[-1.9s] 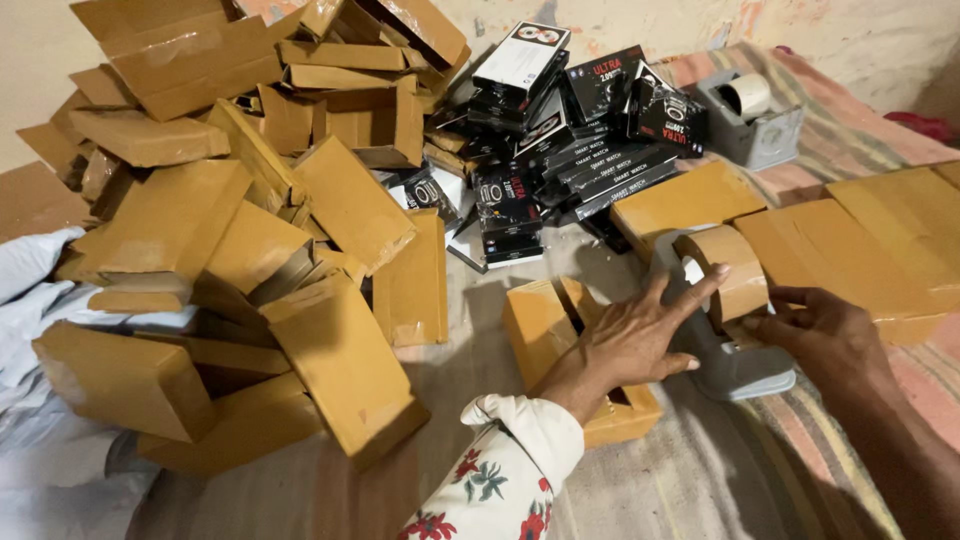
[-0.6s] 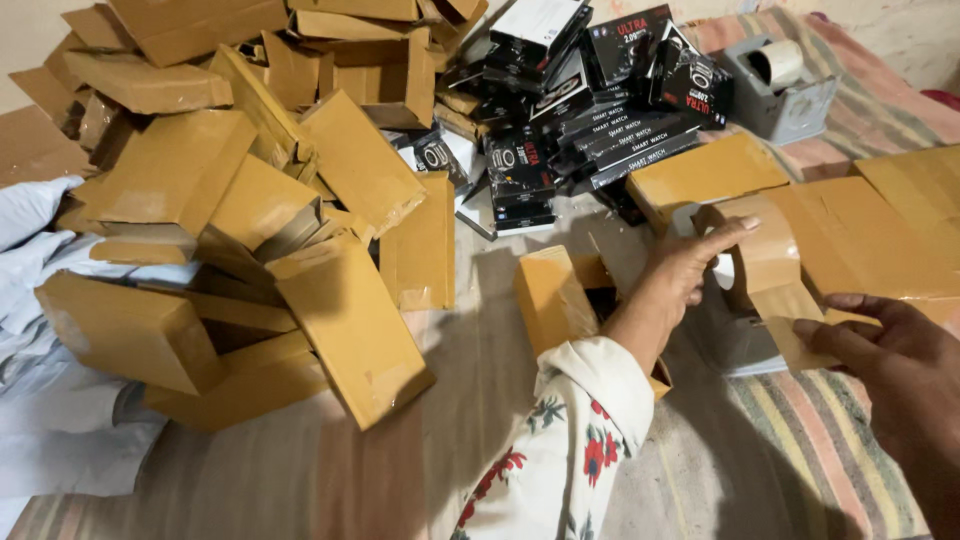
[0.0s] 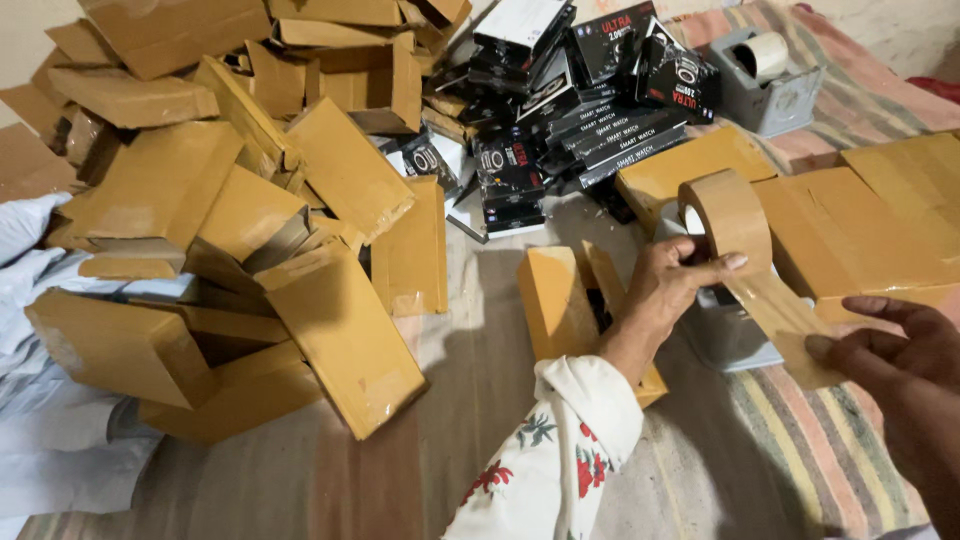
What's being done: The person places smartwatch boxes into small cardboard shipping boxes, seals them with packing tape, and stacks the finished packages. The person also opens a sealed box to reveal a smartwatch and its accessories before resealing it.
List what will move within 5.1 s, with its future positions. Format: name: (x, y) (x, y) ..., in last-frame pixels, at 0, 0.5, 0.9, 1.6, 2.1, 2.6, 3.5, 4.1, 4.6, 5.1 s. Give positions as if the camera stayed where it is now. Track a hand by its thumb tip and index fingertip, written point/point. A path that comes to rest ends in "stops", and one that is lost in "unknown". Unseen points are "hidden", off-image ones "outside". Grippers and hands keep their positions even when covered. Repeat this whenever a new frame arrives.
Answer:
small brown cardboard shipping box: (585, 315) (585, 315) (585, 315) (585, 315) (585, 315) (591, 364) (590, 335) (579, 335) (572, 340) (624, 365)
roll of brown packing tape: (725, 224) (729, 250) stops
strip of brown packing tape: (789, 328) (791, 354) (789, 358) (787, 369) (801, 473) (607, 319) (590, 325) hidden hidden hidden
left hand: (739, 263)/(723, 267) (745, 275)/(737, 278) (754, 335)/(717, 359) (803, 341)/(783, 352) (822, 461)/(816, 462) (607, 300)/(593, 315) (594, 295)/(585, 287) (555, 293)/(526, 258) (530, 282)/(519, 285) (561, 339)/(545, 310)
right hand: (823, 344)/(858, 317) (821, 381)/(854, 351) (810, 379)/(806, 391) (802, 379)/(789, 389) (801, 464)/(802, 458) (605, 337)/(626, 316) (593, 332)/(621, 324) (546, 366)/(557, 301) (531, 334)/(541, 275) (612, 432)/(578, 372)

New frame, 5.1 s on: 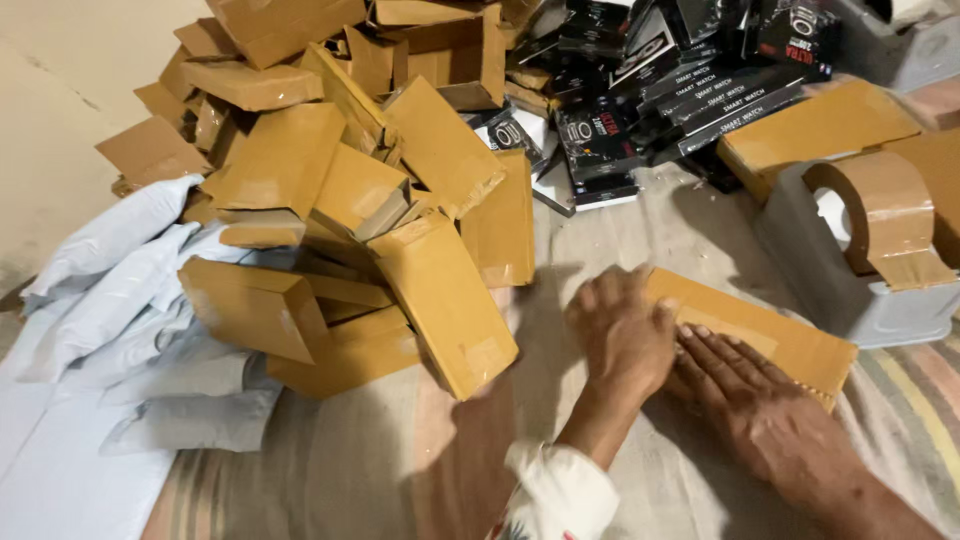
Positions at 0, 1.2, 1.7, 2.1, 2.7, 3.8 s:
small brown cardboard shipping box: (738, 342) (680, 345) (682, 340) (682, 342) (686, 335) (678, 326)
left hand: (665, 312)/(645, 282) (633, 312)/(610, 306) (640, 299)/(605, 300) (650, 310)/(593, 301) (658, 293)/(630, 310) (631, 301)/(617, 287)
right hand: (719, 411)/(683, 346) (665, 330)/(702, 280) (663, 311)/(708, 281) (679, 312)/(744, 290) (683, 295)/(718, 304) (695, 312)/(699, 268)

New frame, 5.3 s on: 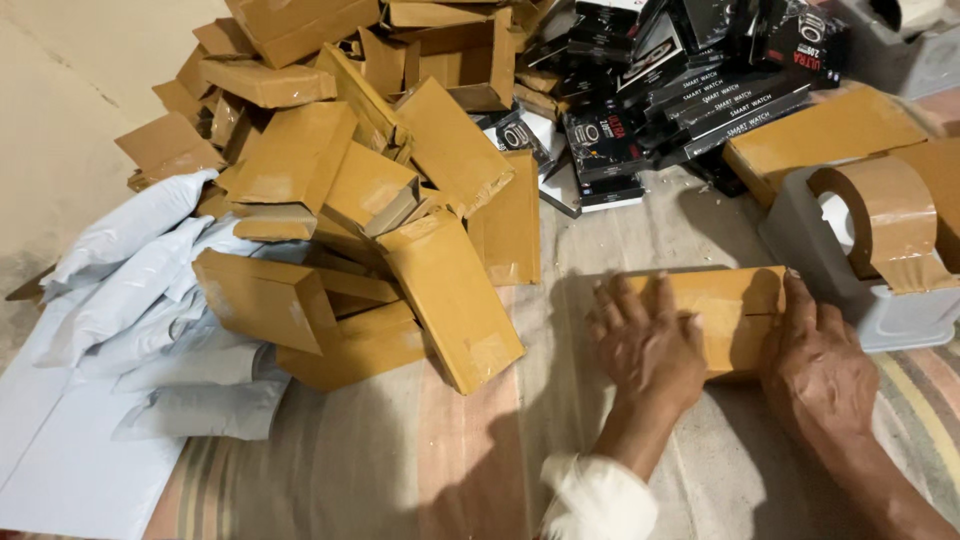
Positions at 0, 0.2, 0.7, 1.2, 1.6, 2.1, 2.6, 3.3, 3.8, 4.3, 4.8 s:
small brown cardboard shipping box: (708, 321) (706, 317) (717, 323) (694, 287) (687, 313) (674, 318) (682, 323) (683, 359) (681, 364) (760, 430) outside
left hand: (696, 312)/(650, 267) (783, 295)/(743, 252) (680, 286)/(640, 259) (647, 331)/(627, 282) (627, 330)/(612, 289) (642, 312)/(605, 279) (646, 285)/(595, 274) (617, 359)/(620, 335) (587, 361)/(581, 333) (650, 357)/(658, 325) (676, 356)/(666, 338)
right hand: (782, 329)/(799, 283) (800, 315)/(832, 280) (810, 327)/(822, 288) (799, 299)/(784, 239) (636, 328)/(627, 275) (686, 289)/(709, 243) (700, 282)/(737, 262) (706, 378)/(713, 334) (671, 333)/(687, 285) (805, 443)/(822, 414) (865, 397)/(883, 381)

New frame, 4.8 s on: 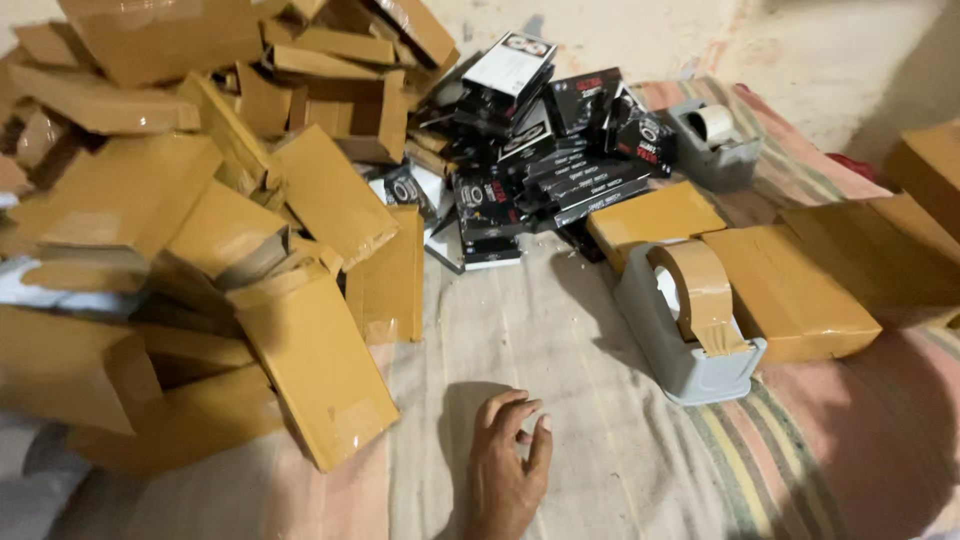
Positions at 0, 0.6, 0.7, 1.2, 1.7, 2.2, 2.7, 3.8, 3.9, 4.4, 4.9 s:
small brown cardboard shipping box: (350, 117) (350, 117) (350, 117) (350, 117) (322, 117) (373, 137) (511, 339) (541, 401) (530, 401) (501, 358) (490, 375)
black Ultra smartwatch box: (486, 202) (486, 202) (486, 202) (486, 202) (486, 202) (486, 202) (486, 202) (486, 202) (486, 202) (474, 192) (499, 227)
left hand: (546, 424)/(536, 406) (564, 430)/(551, 419) (538, 425)/(530, 416) (496, 395)/(501, 391) (425, 160)/(401, 143) (434, 188)/(404, 183) (549, 419)/(542, 415) (467, 376)/(447, 364) (418, 377)/(418, 365) (413, 441)/(404, 412) (416, 430)/(401, 398)
right hand: (700, 441)/(712, 422) (673, 410)/(680, 388) (667, 405)/(671, 379) (510, 356)/(510, 340) (529, 343)/(526, 331) (541, 299)/(536, 300) (574, 326)/(578, 314) (593, 305)/(590, 297) (587, 285)/(587, 275) (447, 238)/(489, 193) (492, 270)/(538, 214)

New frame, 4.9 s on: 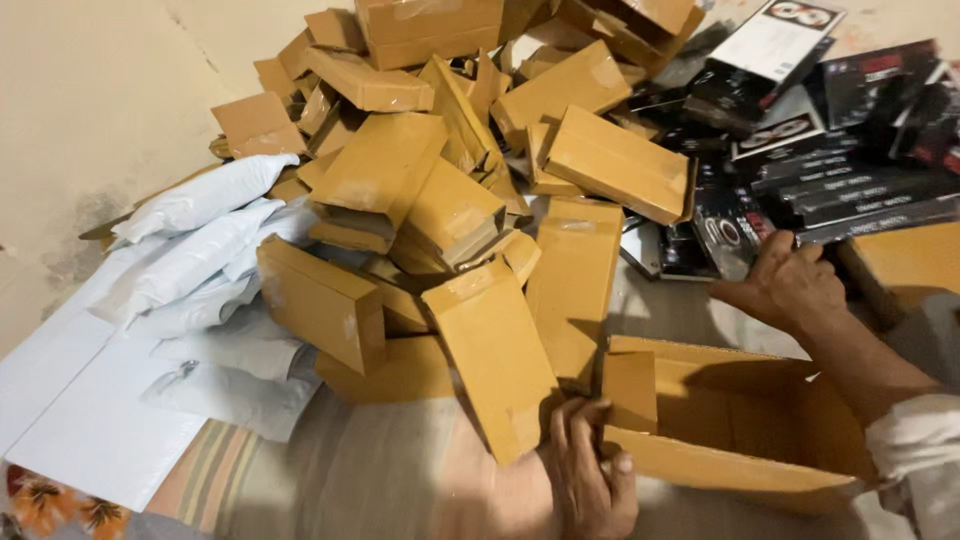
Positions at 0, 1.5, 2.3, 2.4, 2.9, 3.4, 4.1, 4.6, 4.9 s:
small brown cardboard shipping box: (735, 420) (777, 460) (747, 441) (741, 445) (753, 466) (761, 464) (793, 472) (826, 436) (845, 449)
black Ultra smartwatch box: (735, 240) (790, 300) (890, 273) (828, 314) (729, 394) (700, 419) (800, 431) stops
left hand: (621, 441)/(600, 398) (654, 416)/(659, 351) (639, 407)/(638, 354) (638, 407)/(637, 355) (643, 399)/(643, 353) (634, 407)/(643, 379) (672, 424)/(640, 366) (734, 445)/(723, 408) (774, 480)/(727, 398)
right hand: (714, 287)/(795, 236) (834, 352)/(833, 332) (848, 346)/(838, 257) (808, 424)/(786, 289) (829, 471)/(790, 359) (679, 470)/(654, 388) (936, 454)/(898, 416) (887, 449)/(868, 396) outside

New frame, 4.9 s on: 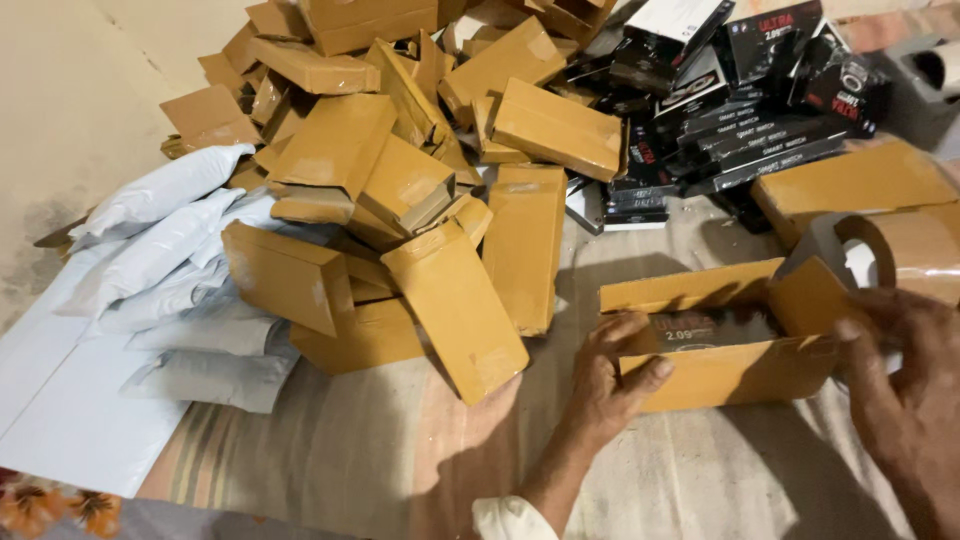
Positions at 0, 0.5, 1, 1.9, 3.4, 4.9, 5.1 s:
roll of brown packing tape: (903, 258) (903, 258) (903, 258) (903, 258) (934, 253) (949, 249) (951, 260)
small brown cardboard shipping box: (720, 336) (725, 346) (717, 350) (720, 349) (768, 328) stops
left hand: (668, 369)/(638, 317) (661, 380)/(625, 294) (657, 349)/(620, 295) (700, 301)/(673, 251) (841, 385)/(920, 258) (948, 330)/(926, 308) outside/(935, 303)
right hand: (854, 335)/(862, 314) (845, 352)/(838, 316) (758, 377)/(795, 320) (717, 423)/(767, 349) (930, 314)/outside outside outside

